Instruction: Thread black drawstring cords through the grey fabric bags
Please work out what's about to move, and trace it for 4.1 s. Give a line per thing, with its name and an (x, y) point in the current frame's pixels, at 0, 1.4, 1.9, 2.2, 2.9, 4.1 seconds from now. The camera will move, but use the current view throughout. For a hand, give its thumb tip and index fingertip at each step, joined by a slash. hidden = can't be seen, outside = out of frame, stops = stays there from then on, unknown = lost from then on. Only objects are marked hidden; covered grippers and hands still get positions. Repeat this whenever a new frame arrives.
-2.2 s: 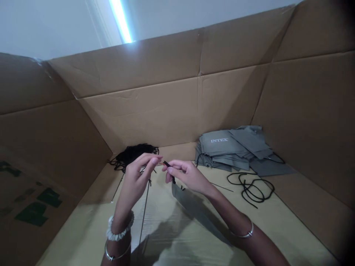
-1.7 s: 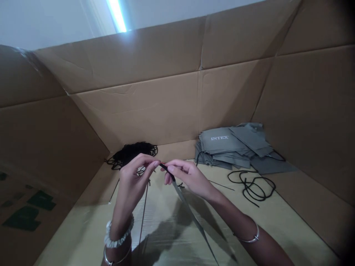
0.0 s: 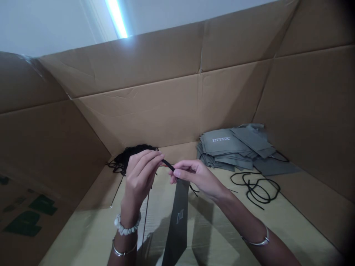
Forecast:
grey INTEX fabric bag: (179, 220) (168, 203) (175, 200) (177, 202) (178, 190) (176, 200)
black drawstring cord: (169, 165) (165, 161) (172, 164) (176, 166) (179, 165) (177, 170)
left hand: (159, 164)/(166, 157) (166, 170)/(168, 172) (172, 170)/(174, 170) (176, 172)/(178, 175) (175, 170)/(175, 175) (175, 175)/(173, 180)
right hand: (172, 172)/(169, 174) (176, 181)/(162, 164) (180, 178)/(169, 167) (180, 172)/(182, 168) (181, 167)/(179, 167) (177, 171)/(175, 170)

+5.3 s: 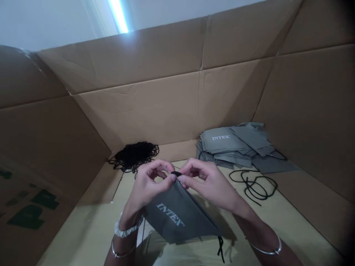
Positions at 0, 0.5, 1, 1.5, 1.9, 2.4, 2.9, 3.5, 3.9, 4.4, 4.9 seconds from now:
grey INTEX fabric bag: (176, 214) (175, 223) (166, 232) (161, 234) (167, 231) (170, 230) (162, 234) (167, 235) (177, 229) (186, 209) (188, 208)
black drawstring cord: (176, 174) (175, 175) (178, 187) (179, 192) (181, 184) (177, 180) (176, 183) (180, 179) (177, 177) (172, 166) (174, 168)
left hand: (176, 176)/(173, 175) (172, 176)/(174, 174) (178, 185)/(177, 185) (180, 191)/(176, 191) (182, 183)/(180, 182) (176, 180)/(176, 178) (175, 186)/(173, 182) (181, 179)/(173, 183) (181, 177)/(179, 177) (173, 163)/(170, 164) (173, 166)/(173, 166)
right hand: (179, 179)/(180, 180) (184, 183)/(179, 186) (179, 186)/(182, 184) (182, 193)/(183, 194) (184, 185)/(183, 186) (180, 180)/(180, 180) (180, 182)/(178, 181) (183, 177)/(183, 177) (178, 177)/(178, 174) (175, 173)/(176, 178) (179, 174)/(181, 178)

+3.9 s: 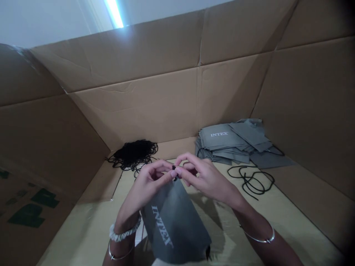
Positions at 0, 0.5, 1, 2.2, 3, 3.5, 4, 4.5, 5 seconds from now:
grey INTEX fabric bag: (174, 223) (183, 204) (185, 203) (195, 195) (187, 202) (188, 202) (184, 206) stops
black drawstring cord: (175, 173) (169, 163) (172, 164) (173, 172) (174, 173) (176, 175) (174, 176) (175, 175) (175, 173)
left hand: (179, 173)/(177, 173) (170, 160)/(168, 161) (170, 162)/(171, 163) (166, 168)/(168, 168) (168, 168)/(169, 171) (169, 168)/(169, 172) (165, 168)/(169, 174) (169, 172)/(167, 177) (165, 167)/(170, 172)
right hand: (175, 173)/(175, 170) (172, 169)/(173, 174) (176, 170)/(178, 174) (182, 173)/(186, 178) (171, 179)/(171, 170) (173, 178)/(179, 184) (171, 181)/(178, 187) (174, 181)/(178, 185) (174, 179)/(174, 181)

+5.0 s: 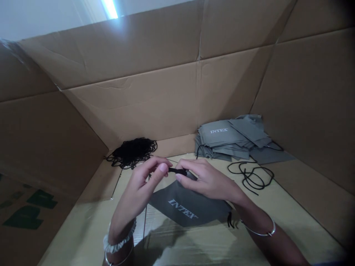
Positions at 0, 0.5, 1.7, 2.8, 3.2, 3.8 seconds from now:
grey INTEX fabric bag: (187, 204) (188, 195) (193, 193) (193, 209) (195, 211) (202, 211)
black drawstring cord: (177, 171) (172, 165) (172, 178) (169, 192) (169, 184) (175, 171)
left hand: (166, 165)/(171, 170) (165, 164)/(166, 167) (172, 181)/(170, 182) (170, 196)/(169, 197) (168, 190)/(171, 184) (166, 176)/(167, 178)
right hand: (176, 177)/(176, 179) (178, 169)/(175, 168) (181, 178)/(180, 179) (181, 192)/(178, 196) (181, 183)/(178, 186) (181, 174)/(182, 180)

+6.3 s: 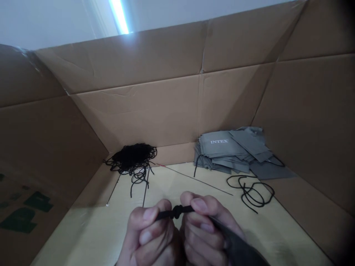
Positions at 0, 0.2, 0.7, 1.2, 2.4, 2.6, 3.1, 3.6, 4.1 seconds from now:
grey INTEX fabric bag: (239, 249) (217, 236) (207, 232) (198, 228) (191, 223) (190, 225) (188, 240) (177, 228) (175, 226)
black drawstring cord: (176, 212) (163, 201) (167, 186) (164, 187) (164, 195) (163, 191) (164, 198) (163, 188) (167, 188)
left hand: (161, 202)/(147, 235) (152, 194)/(141, 219) (148, 177)/(155, 181) (158, 182)/(150, 202) (152, 177)/(149, 205) (159, 181)/(150, 207) (159, 185)/(150, 210) (157, 177)/(145, 200) (158, 176)/(148, 199)
right hand: (192, 201)/(206, 226) (176, 196)/(182, 214) (174, 189)/(175, 202) (168, 192)/(172, 201) (169, 195)/(186, 224) (162, 189)/(163, 211) (160, 209)/(167, 219) (158, 196)/(154, 189) (162, 192)/(165, 195)

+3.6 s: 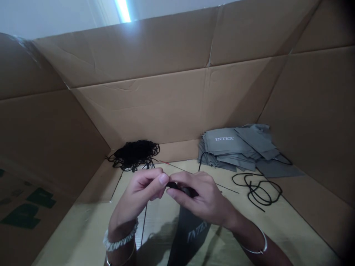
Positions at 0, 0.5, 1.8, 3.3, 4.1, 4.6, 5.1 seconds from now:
grey INTEX fabric bag: (191, 229) (189, 227) (190, 180) (197, 167) (204, 164) (204, 162) (198, 159)
black drawstring cord: (174, 185) (178, 186) (218, 139) (162, 150) (167, 148) (168, 146) (161, 150)
left hand: (167, 175)/(154, 198) (168, 173)/(156, 197) (161, 159)/(158, 165) (143, 148)/(151, 149) (165, 159)/(172, 165) (165, 158)/(167, 160) (151, 155)/(150, 157)
right hand: (168, 194)/(164, 187) (172, 190)/(175, 193) (196, 144)/(190, 143) (206, 135)/(203, 135) (213, 133)/(209, 133) (215, 131)/(211, 132) (216, 135)/(214, 134)

